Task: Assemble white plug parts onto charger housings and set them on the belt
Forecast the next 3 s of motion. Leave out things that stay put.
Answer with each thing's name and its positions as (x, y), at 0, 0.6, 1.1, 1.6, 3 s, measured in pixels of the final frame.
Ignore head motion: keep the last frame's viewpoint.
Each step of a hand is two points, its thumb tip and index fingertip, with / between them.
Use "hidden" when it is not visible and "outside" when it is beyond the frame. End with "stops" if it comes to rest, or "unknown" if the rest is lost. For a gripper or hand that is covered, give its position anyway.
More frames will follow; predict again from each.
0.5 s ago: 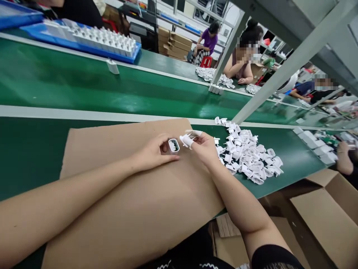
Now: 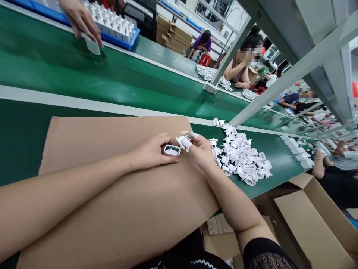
white two-pin plug part: (185, 143) (177, 149) (177, 149) (176, 149) hidden
right hand: (180, 140)/(180, 133) (180, 148)/(172, 137) (182, 149)/(171, 139) (182, 151)/(168, 142) (209, 144)/(208, 139)

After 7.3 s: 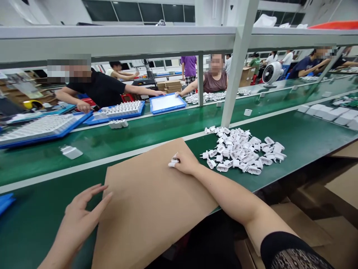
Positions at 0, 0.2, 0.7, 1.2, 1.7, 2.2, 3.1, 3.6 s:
white two-pin plug part: (173, 163) (172, 163) (176, 162) (178, 158) stops
right hand: (169, 165)/(173, 163) (171, 164)/(171, 164) (175, 162)/(174, 163) (177, 161)/(175, 160) (177, 162)/(177, 162) (177, 164)/(178, 164) (176, 160)/(177, 156) (177, 162)/(178, 159)

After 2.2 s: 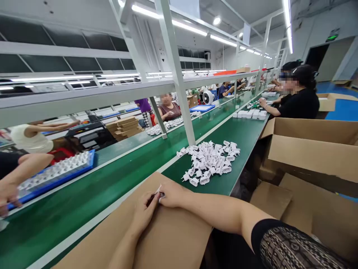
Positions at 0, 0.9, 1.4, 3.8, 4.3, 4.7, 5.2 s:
white two-pin plug part: (160, 194) (159, 193) (159, 194) (159, 199) (160, 185) (152, 198) (148, 216)
white charger housing: hidden (183, 145) (183, 145) (153, 161) (149, 198) (138, 222) (137, 227)
left hand: (160, 194)/(160, 194) (156, 194)/(156, 194) (158, 196)/(158, 197) (158, 161)/(150, 162) (155, 206)/(151, 199) (154, 220)/(153, 214) (152, 218)/(152, 219)
right hand: (159, 200)/(160, 199) (156, 197)/(156, 192) (158, 198)/(159, 194) (162, 200)/(158, 198) (158, 185)/(157, 184) (145, 202)/(145, 197) (152, 212)/(137, 217)

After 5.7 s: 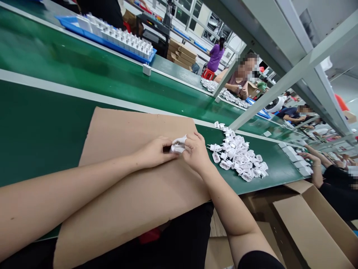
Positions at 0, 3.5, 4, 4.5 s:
white charger housing: (176, 149) (147, 100) stops
white two-pin plug part: hidden hidden (211, 136) (191, 141)
right hand: (184, 149)/(175, 146) (204, 150)/(204, 146) (208, 143)/(207, 136) (190, 147)/(191, 136)

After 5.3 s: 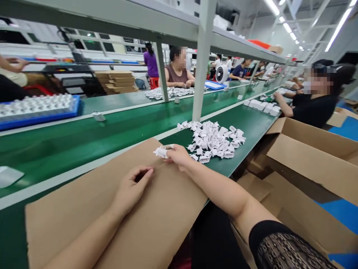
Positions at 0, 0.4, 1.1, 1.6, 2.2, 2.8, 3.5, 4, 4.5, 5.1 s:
white two-pin plug part: (161, 152) (163, 149) (155, 163) (154, 165) (150, 177) (150, 178) (159, 151) (144, 173) (143, 174) (140, 178)
white charger housing: (208, 111) (208, 111) (208, 111) (208, 111) (170, 122) (162, 140) (146, 177) (144, 175) (144, 176) (142, 182)
left hand: (154, 169)/(153, 169) (152, 169)/(154, 169) (150, 168)/(152, 170) (138, 167)/(139, 168) (189, 129)/(189, 122) unknown
right hand: (162, 154)/(160, 149) (166, 152)/(164, 146) (159, 165)/(154, 159) (153, 170)/(150, 163) (153, 182)/(153, 174) (153, 182)/(147, 175) (159, 152)/(155, 147) (147, 172)/(134, 171) (151, 171)/(137, 172) (147, 177)/(133, 165)

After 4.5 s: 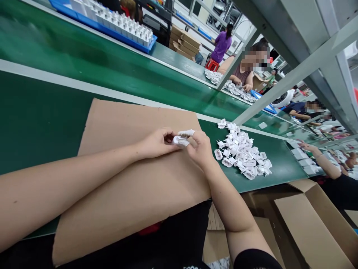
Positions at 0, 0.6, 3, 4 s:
white charger housing: (177, 141) (178, 145) (164, 98) hidden
white two-pin plug part: hidden hidden (191, 138) (203, 130)
right hand: (187, 142)/(178, 135) (182, 144)/(180, 127) (193, 137)/(190, 136) (199, 133)/(200, 127)

